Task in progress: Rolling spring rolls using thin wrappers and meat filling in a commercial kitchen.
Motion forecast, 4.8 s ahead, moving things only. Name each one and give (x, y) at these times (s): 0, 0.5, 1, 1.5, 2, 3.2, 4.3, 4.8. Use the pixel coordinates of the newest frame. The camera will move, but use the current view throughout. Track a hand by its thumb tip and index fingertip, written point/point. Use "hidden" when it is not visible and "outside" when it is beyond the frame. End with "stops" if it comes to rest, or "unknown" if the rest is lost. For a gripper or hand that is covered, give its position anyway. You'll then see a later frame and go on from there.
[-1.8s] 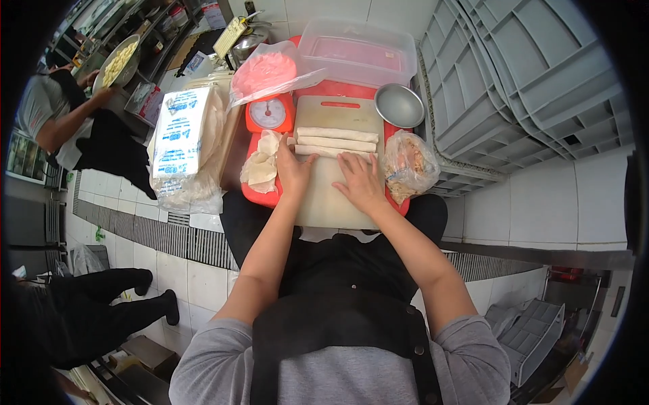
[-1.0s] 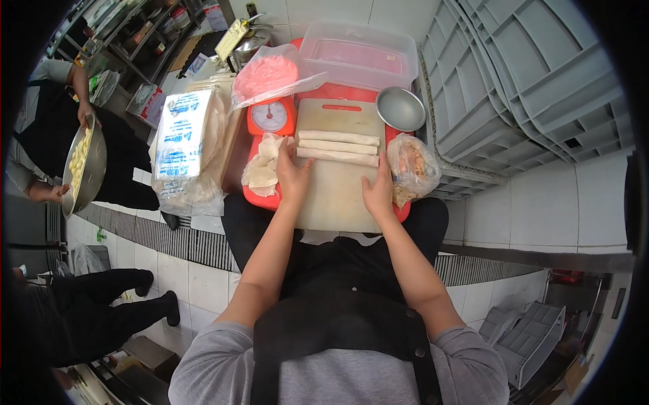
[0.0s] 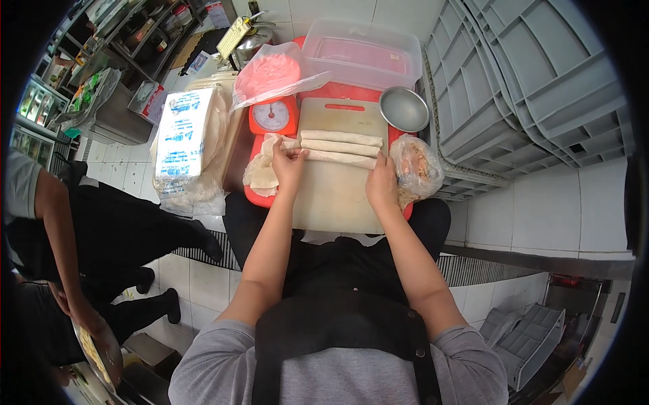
spring roll: (340, 147) (340, 147) (344, 146) (344, 146) (345, 156) (324, 147) stops
spring roll: (342, 137) (342, 137) (344, 137) (344, 136) (345, 146) (327, 138) stops
clear plastic sheet: hidden hidden hidden hidden hidden (181, 142) (180, 141) (122, 210)
left hand: (306, 151)/(282, 140) (320, 159)/(286, 132) (337, 157)/(295, 119) (344, 164)/(329, 121) (353, 168)/(346, 132) (182, 169)/(179, 164) (159, 160)/(161, 157) (97, 260)/(94, 228)
right hand: (379, 171)/(382, 153) (372, 165)/(385, 146) (367, 163)/(391, 133) (372, 163)/(362, 126) (365, 167)/(352, 131) (308, 186)/(293, 158) (197, 184)/(185, 177) (194, 199)/(175, 186)

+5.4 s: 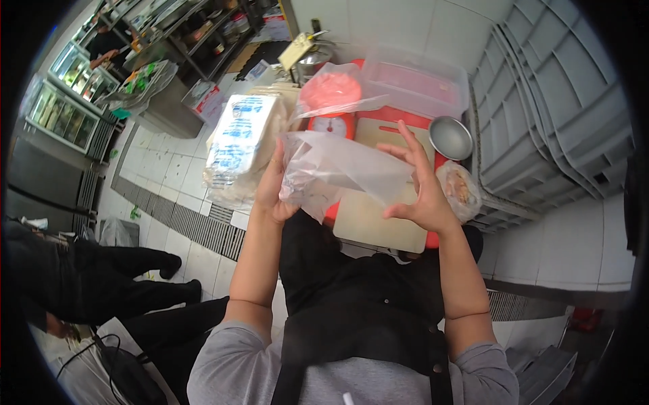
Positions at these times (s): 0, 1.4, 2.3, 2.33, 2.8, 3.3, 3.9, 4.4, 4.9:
spring roll: (381, 155) (381, 155) (381, 155) (381, 155) (379, 160) (396, 127) (387, 214) (385, 219) (385, 219)
clear plastic sheet: (343, 170) (386, 203) (386, 207) (387, 205) (396, 202) (390, 198) (388, 191) stops
left hand: (274, 139)/(313, 136) (352, 222)/(359, 208) (382, 191)/(388, 184) (384, 196)/(390, 188) (377, 203)/(394, 193) (376, 200)/(384, 185) (356, 218)/(361, 201) (354, 227)/(356, 209) (377, 258)/(382, 235)
right hand: (381, 192)/(406, 125) (410, 222)/(409, 212) (368, 138)/(367, 130) (361, 134)/(358, 126) (370, 165)/(369, 157) (405, 123)/(406, 116) (417, 225)/(421, 214) (417, 232)/(420, 219) (401, 247)/(405, 243)

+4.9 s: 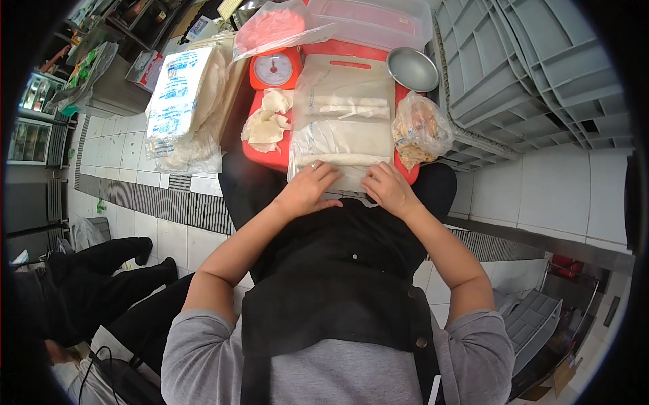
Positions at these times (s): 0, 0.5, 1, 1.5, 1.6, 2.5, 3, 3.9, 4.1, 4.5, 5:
spring roll: (351, 102) (351, 102) (351, 102) (351, 102) (351, 102) (351, 102) (351, 102) (331, 60) (341, 113) (343, 154) (343, 154)
spring roll: (343, 160) (343, 144) (340, 138) (342, 138) (345, 138) (346, 165) stops
clear plastic sheet: (343, 130) (344, 105) (341, 102) (341, 102) (343, 103) (344, 130) stops
left hand: (339, 204)/(342, 179) (318, 141)/(330, 119) (276, 116)/(284, 99) (332, 151)/(333, 133) (332, 150)/(334, 132) (341, 178)/(331, 158) (311, 111)/(289, 91) (261, 89)/(279, 84) (273, 109)/(295, 105) (311, 160)/(315, 147) (313, 154)/(318, 148)
right hand: (365, 190)/(369, 185) (378, 134)/(369, 117) (361, 154)/(348, 137) (364, 145)/(353, 132) (369, 144)/(359, 132) (371, 171)/(368, 155) (335, 83)/(333, 78) (365, 73)/(369, 57) (377, 121)/(382, 104) (376, 161)/(376, 153) (383, 155)/(377, 150)

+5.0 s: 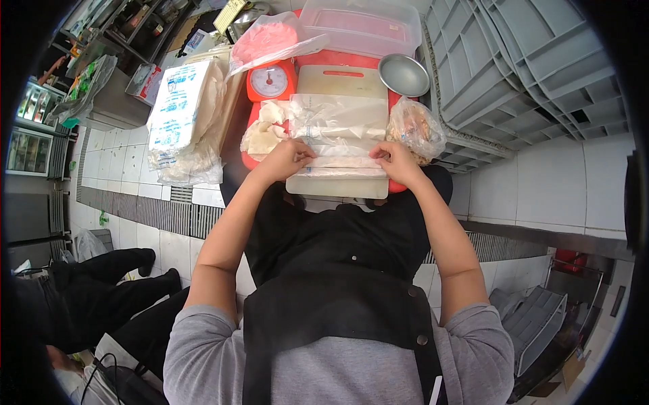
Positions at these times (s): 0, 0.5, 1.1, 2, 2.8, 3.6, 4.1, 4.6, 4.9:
spring roll: (347, 132) (347, 132) (347, 132) (347, 132) (347, 132) (337, 115) (325, 110) (333, 155) (339, 157)
clear plastic sheet: (339, 137) (340, 139) (338, 144) (339, 136) (336, 152) (338, 153) (342, 158) (337, 161) (340, 155)
left hand: (311, 161)/(315, 155) (331, 186)/(334, 157) (336, 184)/(338, 161) (340, 173)/(343, 152) (351, 204)/(341, 161) (359, 193)/(355, 167) (338, 131)/(342, 123) (307, 133)/(313, 122) (315, 128)/(311, 118)
right hand: (380, 160)/(374, 156) (354, 183)/(347, 155) (353, 183)/(349, 169) (357, 177)/(354, 163) (344, 122)/(342, 110) (342, 128)/(340, 115) (338, 123)/(330, 106) (337, 163)/(330, 152) (346, 157)/(335, 149)

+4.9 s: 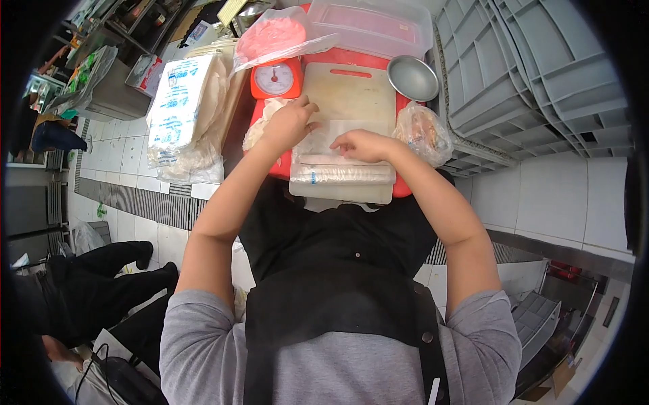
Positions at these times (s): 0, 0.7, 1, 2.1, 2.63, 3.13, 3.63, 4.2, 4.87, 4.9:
left hand: (318, 129)/(315, 118) (324, 168)/(321, 154) (306, 158)/(317, 151) (340, 192)/(339, 159) (350, 180)/(339, 150) (355, 174)/(334, 139) (316, 140)/(314, 132) (315, 150)/(320, 145) (316, 179)/(322, 151) (315, 177)/(322, 149)
right hand: (349, 159)/(338, 151) (378, 156)/(374, 153) (380, 156)/(378, 153) (358, 190)/(351, 161) (357, 167)/(358, 157) (358, 161)/(350, 142) (370, 131)/(365, 125) (372, 146)/(371, 144) (339, 181)/(332, 148) (340, 179)/(332, 147)

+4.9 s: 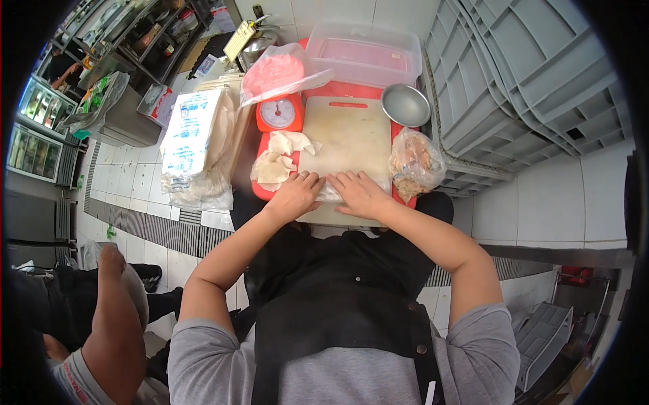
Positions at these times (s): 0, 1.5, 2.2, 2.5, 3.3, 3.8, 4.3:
clear plastic sheet: (340, 189) (339, 52) (325, 50) (325, 52) (331, 54) stops
left hand: (317, 203)/(322, 177) (336, 170)/(334, 161) (306, 47)/(302, 38) (307, 73)/(300, 54) (324, 72)/(311, 53) (334, 72)/(315, 42) (332, 74)/(314, 49)
right hand: (340, 205)/(332, 174) (334, 53)/(349, 50) (319, 70)/(333, 65) (315, 75)/(323, 72) (334, 49)/(345, 46) (328, 48)/(332, 45) (328, 43)/(329, 37)

